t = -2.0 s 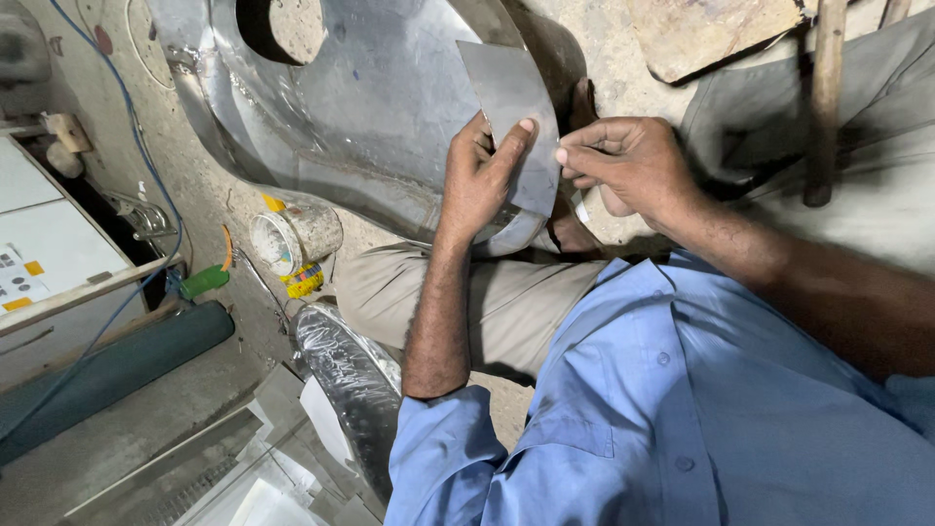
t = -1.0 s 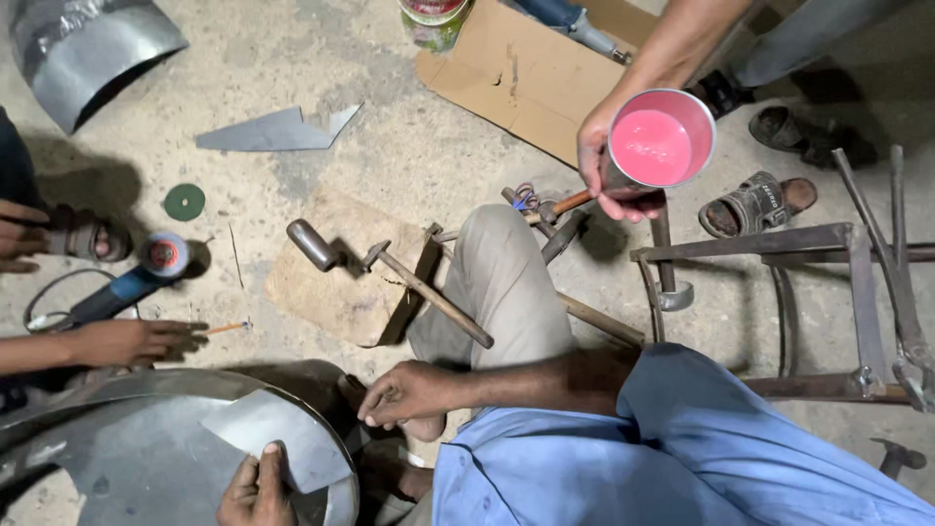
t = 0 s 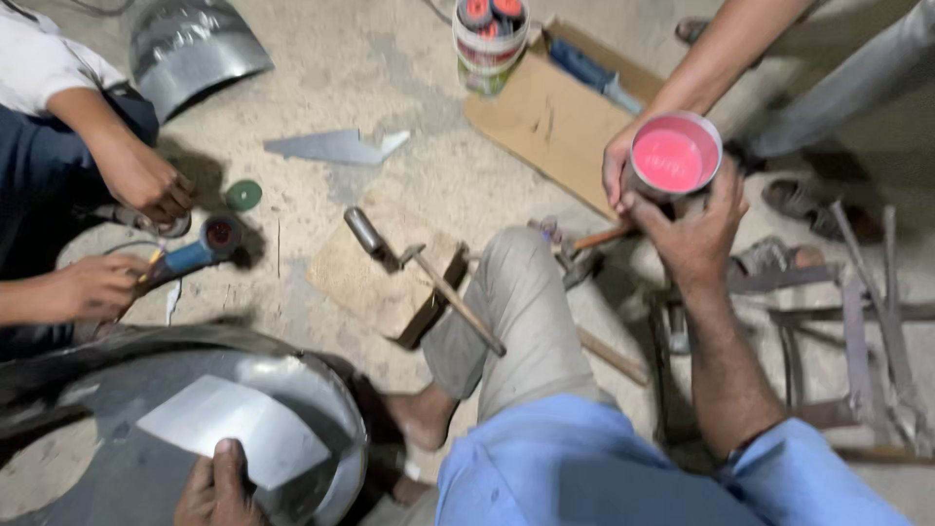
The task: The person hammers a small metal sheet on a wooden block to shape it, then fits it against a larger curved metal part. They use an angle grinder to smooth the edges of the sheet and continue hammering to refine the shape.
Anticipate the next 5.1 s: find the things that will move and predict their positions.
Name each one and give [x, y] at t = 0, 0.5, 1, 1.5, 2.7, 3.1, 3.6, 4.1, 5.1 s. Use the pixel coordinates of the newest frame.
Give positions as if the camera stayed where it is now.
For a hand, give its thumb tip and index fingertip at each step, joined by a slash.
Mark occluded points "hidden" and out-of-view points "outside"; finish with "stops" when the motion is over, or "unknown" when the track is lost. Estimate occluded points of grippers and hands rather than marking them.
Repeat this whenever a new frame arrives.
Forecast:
small curved metal sheet: [237, 430] [231, 430] [198, 444] [199, 443] [207, 434] [209, 432] [209, 431] stops
steel drinking cup: [672, 161] [652, 161] [472, 321] [436, 411] [462, 408] [432, 406] [408, 417] [410, 419] [421, 445]
left hand: [223, 433]/[233, 416] [203, 429]/[211, 411] [185, 458]/[199, 438] [184, 460]/[207, 443] [192, 452]/[213, 433] [194, 447]/[218, 433] [192, 446]/[215, 427] [189, 442]/[209, 421] [186, 436]/[217, 441]
right hand: [629, 200]/[694, 156] [607, 198]/[657, 154] [462, 360]/[460, 274] [426, 395]/[410, 343] [482, 374]/[440, 347] [470, 372]/[417, 342] [479, 423]/[428, 362] [496, 419]/[446, 373] [540, 459]/[490, 420]

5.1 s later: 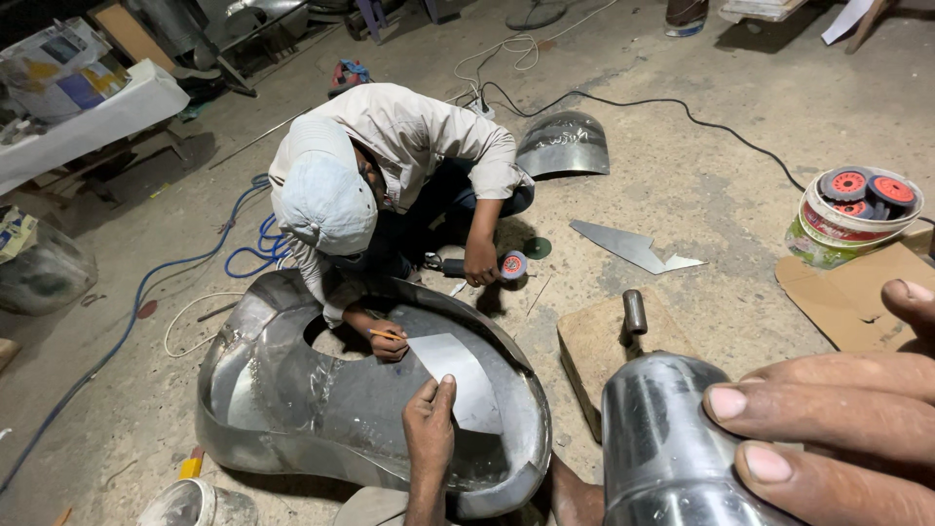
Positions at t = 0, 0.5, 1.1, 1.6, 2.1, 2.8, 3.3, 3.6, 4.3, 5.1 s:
small curved metal sheet: [459, 380] [458, 379] [458, 381] [458, 378] [467, 375] [480, 370] [493, 391] [494, 389] [508, 383] [634, 328]
steel drinking cup: [684, 450] [696, 466] [713, 487] [720, 484] [714, 303] hidden hidden hidden hidden hidden
small hammer with pale wooden handle: [650, 357] [650, 357] [650, 357] [650, 357] [650, 357] [650, 357] [650, 357] [650, 357] [650, 357] [675, 395]
left hand: [449, 377]/[459, 395] [448, 377]/[461, 378] [448, 375]/[458, 395] [446, 372]/[457, 388] [442, 284]/[442, 308] [473, 369]/[471, 394] [474, 388]/[491, 388] [476, 385]/[493, 387] [507, 399]/[510, 379] [597, 336]/[599, 344]

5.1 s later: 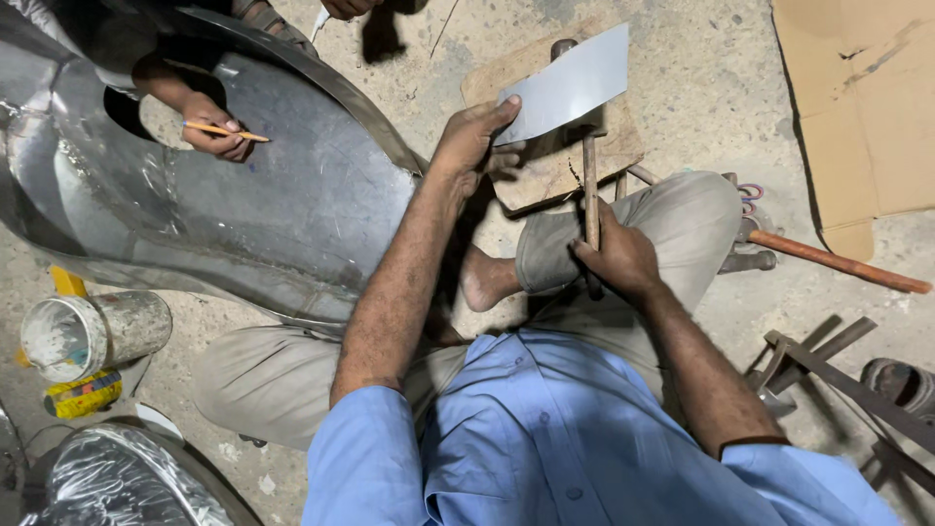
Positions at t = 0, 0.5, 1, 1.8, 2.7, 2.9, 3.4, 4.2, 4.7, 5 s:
small curved metal sheet: [564, 86] [598, 83] [588, 88] [591, 86] [576, 79] [587, 81] [583, 81] [563, 83] [573, 79] [585, 69]
small hammer with pale wooden handle: [592, 205] [731, 128] [657, 137] [637, 116] [653, 84] [645, 98] [690, 70] [667, 87] [630, 102] [742, 92]
left hand: [512, 102]/[516, 108] [532, 29]/[525, 75] [531, 36]/[527, 58] [521, 61]/[520, 80] [505, 54]/[508, 88] [513, 52]/[518, 89] [506, 52]/[506, 90] [492, 51]/[497, 91] [514, 50]/[504, 94] [520, 40]/[517, 84]
right hand: [576, 244]/[594, 197] [714, 207]/[720, 192] [691, 190]/[702, 183] [691, 177]/[700, 129] [698, 161]/[700, 126] [707, 156]/[706, 122] [718, 144]/[726, 103] [705, 160]/[711, 120] [670, 182]/[671, 135] [715, 184]/[752, 139]

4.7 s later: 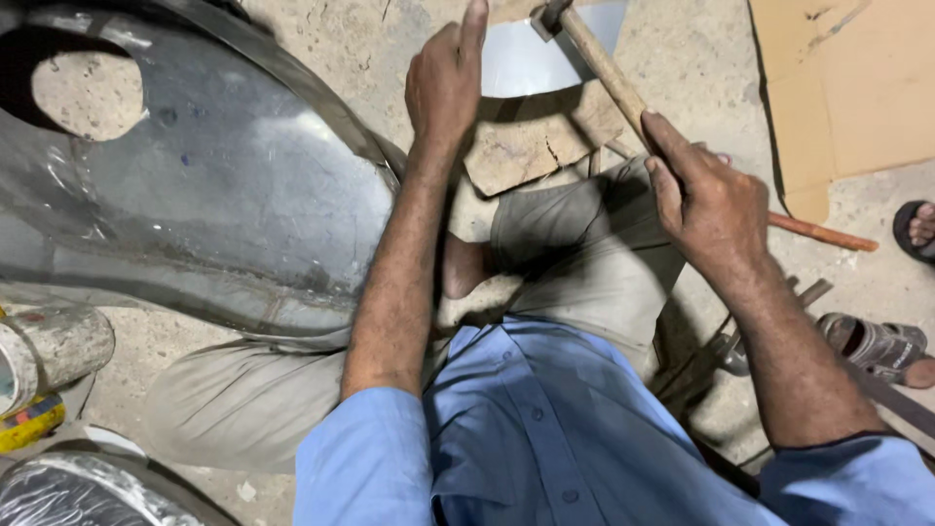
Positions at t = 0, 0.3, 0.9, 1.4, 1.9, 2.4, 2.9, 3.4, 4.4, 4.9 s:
small curved metal sheet: [544, 51] [557, 40] [560, 33] [536, 53] [520, 55] [510, 64] [502, 67] [489, 73] [514, 54] [526, 55]
small hammer with pale wooden handle: [614, 85] [744, 81] [687, 81] [632, 97] [614, 88] [669, 50] [618, 65] [672, 76] [620, 93] [661, 114]
left hand: [478, 18]/[469, 68] [484, 6]/[482, 56] [483, 1]/[489, 44] [464, 18]/[469, 59] [449, 27]/[455, 64] [435, 33]/[440, 68] [428, 41]/[434, 69] [414, 53]/[422, 95] [438, 34]/[448, 76] [454, 26]/[463, 76]
right hand: [652, 167]/[654, 118] [702, 174]/[743, 127] [684, 181]/[703, 137] [654, 192]/[664, 145] [651, 180]/[653, 129] [683, 154]/[699, 105] [651, 167]/[656, 113] [665, 158]/[673, 114] [660, 186]/[663, 137] [660, 200]/[668, 152]

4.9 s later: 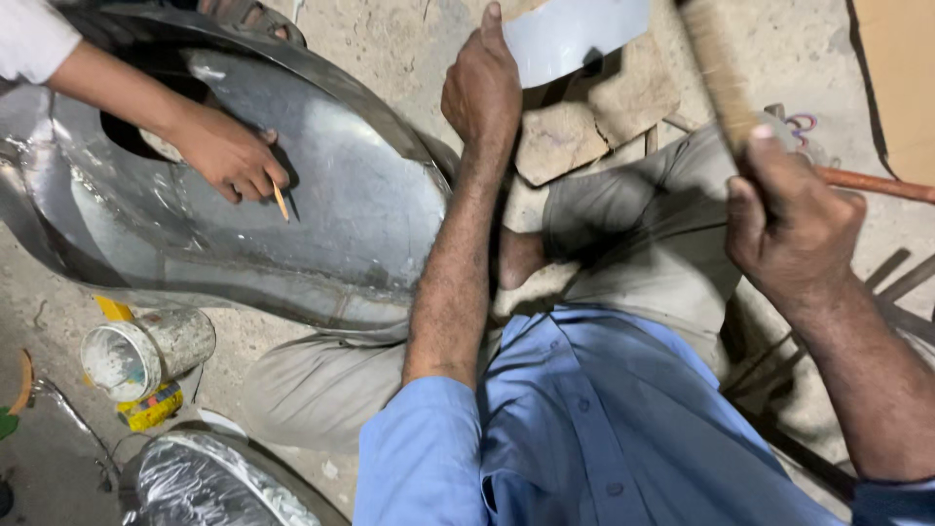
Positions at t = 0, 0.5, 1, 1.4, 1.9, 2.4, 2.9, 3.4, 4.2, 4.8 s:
small curved metal sheet: [570, 35] [592, 28] [578, 35] [558, 44] [533, 54] [529, 52] [531, 41] [537, 33] [609, 126] [628, 138]
small hammer with pale wooden handle: [722, 80] [715, 35] [654, 59] [740, 7] [680, 44] [743, 87] [707, 86] [669, 78] [756, 41] [749, 54]
left hand: [493, 17]/[505, 65] [516, 9]/[517, 35] [498, 20]/[508, 58] [473, 28]/[486, 68] [451, 45]/[467, 88] [446, 48]/[465, 91] [449, 38]/[465, 78] [456, 25]/[466, 57] [534, 123]/[548, 140] [594, 139]/[593, 139]
right hand: [725, 175]/[733, 122] [739, 156]/[750, 100] [716, 153]/[720, 102] [756, 108]/[774, 58] [731, 139]/[741, 84] [720, 170]/[743, 133] [723, 178]/[742, 131] [701, 175]/[712, 126] [676, 138]/[708, 117] [646, 148]/[696, 118]

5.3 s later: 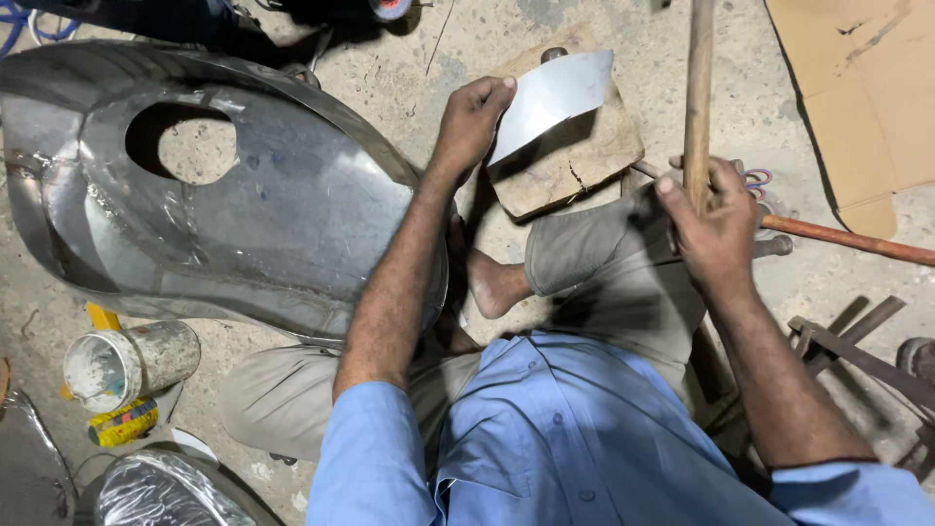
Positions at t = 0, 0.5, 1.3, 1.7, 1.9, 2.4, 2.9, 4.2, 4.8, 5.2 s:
small curved metal sheet: [549, 99] [567, 75] [569, 80] [567, 76] [575, 83] [566, 90] [567, 87] [546, 96] [544, 86] [539, 85]
small hammer with pale wooden handle: [698, 102] [622, 135] [691, 121] [640, 113] [702, 105] [670, 82] [628, 106] [665, 75] [652, 96] [705, 115]
left hand: [515, 83]/[514, 102] [525, 56]/[520, 82] [520, 57]/[522, 81] [516, 57]/[516, 85] [522, 60]/[520, 86] [508, 70]/[507, 91] [514, 65]/[515, 93] [485, 78]/[490, 100] [486, 69]/[489, 85] [481, 65]/[489, 90]
right hand: [662, 175]/[676, 160] [655, 214]/[664, 172] [681, 191]/[692, 153] [690, 190]/[696, 144] [694, 174]/[710, 133] [691, 176]/[708, 134] [673, 185]/[681, 144] [687, 161]/[700, 119] [678, 175]/[689, 136] [695, 188]/[715, 141]

